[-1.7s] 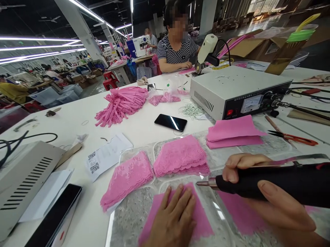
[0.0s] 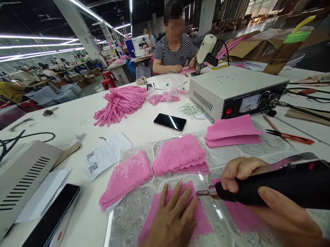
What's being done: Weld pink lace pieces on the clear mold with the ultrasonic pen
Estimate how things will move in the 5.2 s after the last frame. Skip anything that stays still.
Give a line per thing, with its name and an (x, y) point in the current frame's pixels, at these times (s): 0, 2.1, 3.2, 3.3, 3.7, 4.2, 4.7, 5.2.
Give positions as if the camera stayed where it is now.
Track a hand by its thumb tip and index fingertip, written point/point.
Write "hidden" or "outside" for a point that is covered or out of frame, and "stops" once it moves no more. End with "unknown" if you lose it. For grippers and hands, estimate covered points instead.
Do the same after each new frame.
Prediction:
black ultrasonic welding pen: (276, 188) (216, 187) (167, 201) (166, 202) (167, 214) (165, 214) (165, 224) (171, 220)
left hand: (190, 214)/(197, 199) (159, 244)/(159, 223) (167, 245)/(161, 222) (167, 246)/(161, 223) outside outside outside outside
right hand: (263, 185)/(245, 179) (212, 177)/(205, 170) (156, 195)/(158, 193) (155, 195)/(157, 193) (165, 206)/(162, 202) (162, 208)/(161, 202) (167, 224)/(162, 214) (171, 209)/(168, 201)

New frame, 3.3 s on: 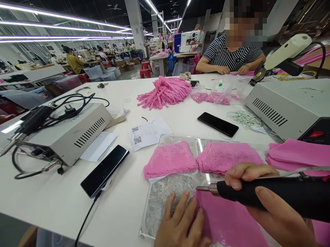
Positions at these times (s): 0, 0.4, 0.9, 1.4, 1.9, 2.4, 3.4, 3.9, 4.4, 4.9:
black ultrasonic welding pen: (273, 193) (264, 206) (259, 206) (255, 215) (260, 214) (280, 211) outside outside outside hidden
left hand: (211, 236)/(203, 212) outside/(192, 228) outside/(191, 229) outside/(190, 234) outside/(182, 236) outside/(202, 231) (219, 234)/(215, 217) (218, 234)/(214, 218) (218, 233)/(214, 217) outside/(240, 232)
right hand: (251, 181)/(248, 181) (260, 198)/(251, 192) (258, 199)/(247, 192) (264, 217)/(246, 204) (263, 204)/(251, 195) unknown

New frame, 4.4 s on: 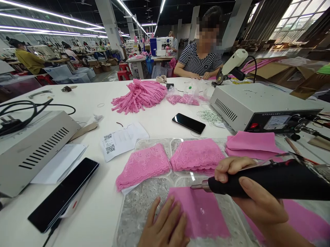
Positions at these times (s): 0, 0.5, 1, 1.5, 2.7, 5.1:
black ultrasonic welding pen: (263, 183) outside outside outside outside outside
left hand: (187, 232)/(185, 216) (208, 240)/(206, 225) (273, 236)/(259, 216) (263, 226)/(255, 211) (255, 212)/(251, 208) (259, 221)/(259, 227)
right hand: (242, 176)/(233, 174) outside outside/(328, 166) outside outside/(326, 166) outside/(325, 173)

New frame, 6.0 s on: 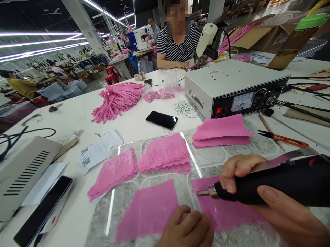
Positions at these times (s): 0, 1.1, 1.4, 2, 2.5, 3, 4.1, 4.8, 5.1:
black ultrasonic welding pen: (276, 185) (291, 185) (327, 186) (312, 215) (287, 216) (296, 210) (304, 183) outside outside
left hand: (208, 225)/(210, 225) outside/(213, 246) (210, 245)/(213, 233) (216, 246)/(220, 237) outside/(219, 244) outside/(219, 246) (195, 206)/(199, 193) stops
right hand: (261, 183)/(248, 179) (278, 197)/(254, 188) (303, 190)/(278, 184) (317, 214)/(284, 198) (298, 220)/(267, 202) (290, 203)/(269, 195) (286, 175)/(271, 170) (329, 172)/(309, 165) (320, 170)/(305, 166)

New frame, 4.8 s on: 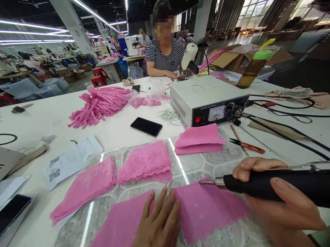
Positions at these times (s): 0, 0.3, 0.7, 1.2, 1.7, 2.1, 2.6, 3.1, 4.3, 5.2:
black ultrasonic welding pen: (278, 185) (278, 184) (297, 183) (293, 182) (303, 183) (304, 181) (304, 180) outside outside outside
left hand: (176, 216)/(180, 202) (176, 216)/(180, 202) (175, 214)/(179, 201) (174, 216)/(179, 203) (205, 202)/(210, 194) (206, 198)/(213, 189) (206, 198)/(213, 188) (211, 200)/(215, 189) (218, 204)/(221, 193) (227, 213)/(226, 197)
right hand: (270, 177)/(259, 172) (266, 176)/(256, 172) (294, 176)/(281, 168) (287, 175)/(274, 169) (297, 178)/(285, 170) (298, 173)/(282, 166) (288, 172)/(275, 166) outside/(308, 171) outside outside/(324, 183)

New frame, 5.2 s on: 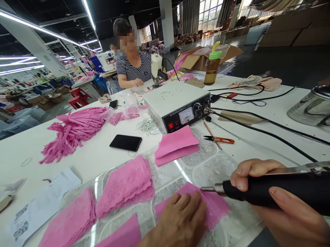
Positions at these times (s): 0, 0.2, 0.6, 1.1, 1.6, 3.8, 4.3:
black ultrasonic welding pen: (278, 190) (272, 189) (274, 186) (294, 194) (296, 190) hidden hidden
pink lace fabric piece: (194, 210) (194, 210) (194, 210) (194, 210) (194, 210) (200, 224) (188, 242)
left hand: (208, 221)/(206, 202) (208, 220)/(206, 202) (208, 219)/(206, 201) (212, 220)/(207, 199) (212, 220)/(207, 200) (206, 202)/(204, 201) (205, 208)/(202, 214)
right hand: (272, 183)/(261, 176) (260, 184)/(248, 176) (254, 182)/(246, 178) (284, 190)/(268, 181) (271, 185)/(260, 180) unknown

